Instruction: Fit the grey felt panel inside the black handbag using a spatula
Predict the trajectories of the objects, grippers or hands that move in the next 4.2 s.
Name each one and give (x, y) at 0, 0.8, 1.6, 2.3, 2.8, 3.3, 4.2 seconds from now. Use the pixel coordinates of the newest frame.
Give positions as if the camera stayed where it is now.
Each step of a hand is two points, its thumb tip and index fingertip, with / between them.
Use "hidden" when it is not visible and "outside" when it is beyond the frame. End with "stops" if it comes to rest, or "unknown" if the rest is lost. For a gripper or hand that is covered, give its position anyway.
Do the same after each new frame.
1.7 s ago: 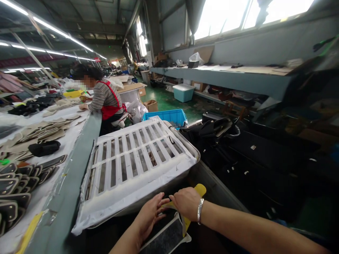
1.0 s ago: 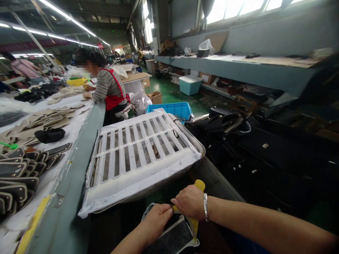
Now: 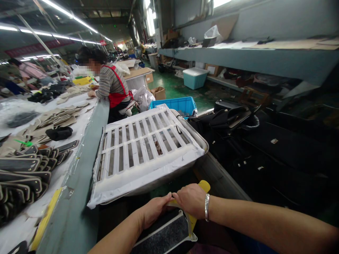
yellow plastic spatula: (193, 205) (193, 204) (197, 203) (209, 221) outside outside (210, 235)
black handbag: (164, 236) (164, 241) (167, 240) (161, 239) (155, 244) (150, 247) (149, 244)
grey felt panel: (165, 236) (164, 241) (167, 240) (161, 239) (158, 238) (149, 244) (146, 244)
left hand: (172, 193)/(181, 207) (177, 208)/(181, 218) (183, 209)/(187, 217) (182, 216)/(183, 202) (190, 232)/(180, 199) (185, 236)/(181, 198) (181, 238)/(185, 201)
right hand: (174, 195)/(182, 202) (173, 201)/(183, 205) (176, 201)/(185, 205) (187, 205)/(197, 215) (224, 252)/outside unknown

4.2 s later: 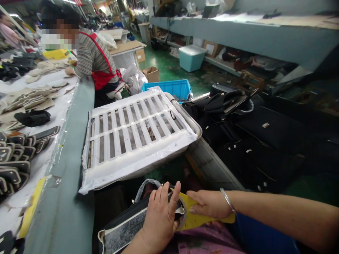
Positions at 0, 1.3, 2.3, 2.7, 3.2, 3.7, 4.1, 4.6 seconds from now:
yellow plastic spatula: (200, 212) (195, 216) (200, 199) (201, 182) (187, 177) (182, 174) (151, 210) (117, 204)
black handbag: (142, 224) (137, 223) (139, 227) (140, 218) (141, 223) (141, 220) (130, 231) (129, 229)
grey felt panel: (139, 225) (135, 224) (135, 226) (137, 219) (137, 223) (138, 220) (126, 231) (130, 226)
left hand: (174, 215)/(178, 184) (184, 234)/(174, 186) (173, 220)/(167, 188) (175, 217)/(171, 187) (174, 220)/(171, 188) (182, 225)/(172, 188) (68, 249)/(93, 219) (87, 236)/(110, 214)
right hand: (190, 211)/(193, 208) (183, 210)/(182, 209) (189, 194)/(184, 189) (189, 176)/(187, 175) (180, 172)/(181, 172) (171, 174)/(172, 176) (145, 216)/(146, 206) (100, 207)/(113, 204)

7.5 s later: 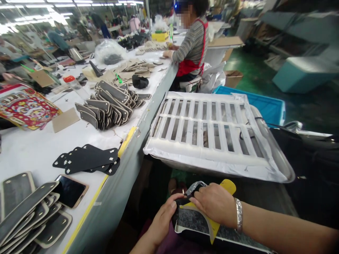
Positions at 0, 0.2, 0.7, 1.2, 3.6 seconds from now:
yellow plastic spatula: (213, 210) (220, 214) outside outside (184, 237)
black handbag: (217, 229) (213, 230) (219, 241) (220, 239) (223, 223)
grey felt panel: (217, 229) (211, 227) (220, 235) (221, 233) (224, 221)
left hand: (175, 202)/(184, 197) (180, 202)/(187, 200) (182, 210)/(187, 204) (173, 200)/(186, 199) (171, 200)/(182, 192)
right hand: (192, 200)/(198, 202) (194, 200)/(202, 203) outside (182, 240)/outside (178, 233)/(166, 253)

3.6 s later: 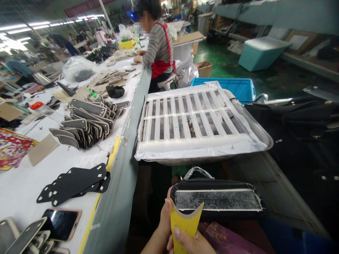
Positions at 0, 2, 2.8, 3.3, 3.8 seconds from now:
yellow plastic spatula: (183, 229) (223, 252) (311, 219) (212, 201) (164, 194)
black handbag: (216, 202) (219, 214) (210, 216) (210, 215) (206, 225)
grey felt panel: (217, 200) (218, 210) (209, 212) (209, 212) (208, 221)
left hand: (165, 197)/(176, 186) (156, 193)/(170, 186) (171, 213)/(169, 194) (166, 224)/(166, 196) (166, 223)/(164, 193)
right hand: (176, 227)/(169, 250) (209, 245)/outside (295, 212)/(285, 210) (198, 201)/(196, 190) (153, 200)/(152, 196)

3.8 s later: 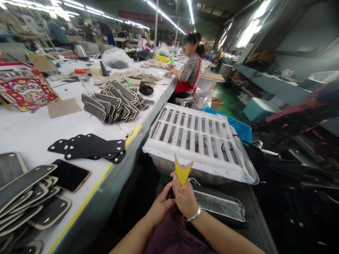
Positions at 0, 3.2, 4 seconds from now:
yellow plastic spatula: (182, 178) (283, 209) (266, 205)
black handbag: (212, 209) (203, 207) (203, 201)
grey felt panel: (215, 206) (202, 204) (203, 199)
left hand: (177, 201)/(177, 180) (233, 224)/(238, 204) (240, 222)/(241, 202)
right hand: (172, 179)/(170, 177) (274, 197)/(265, 198) (260, 196)/(253, 194)

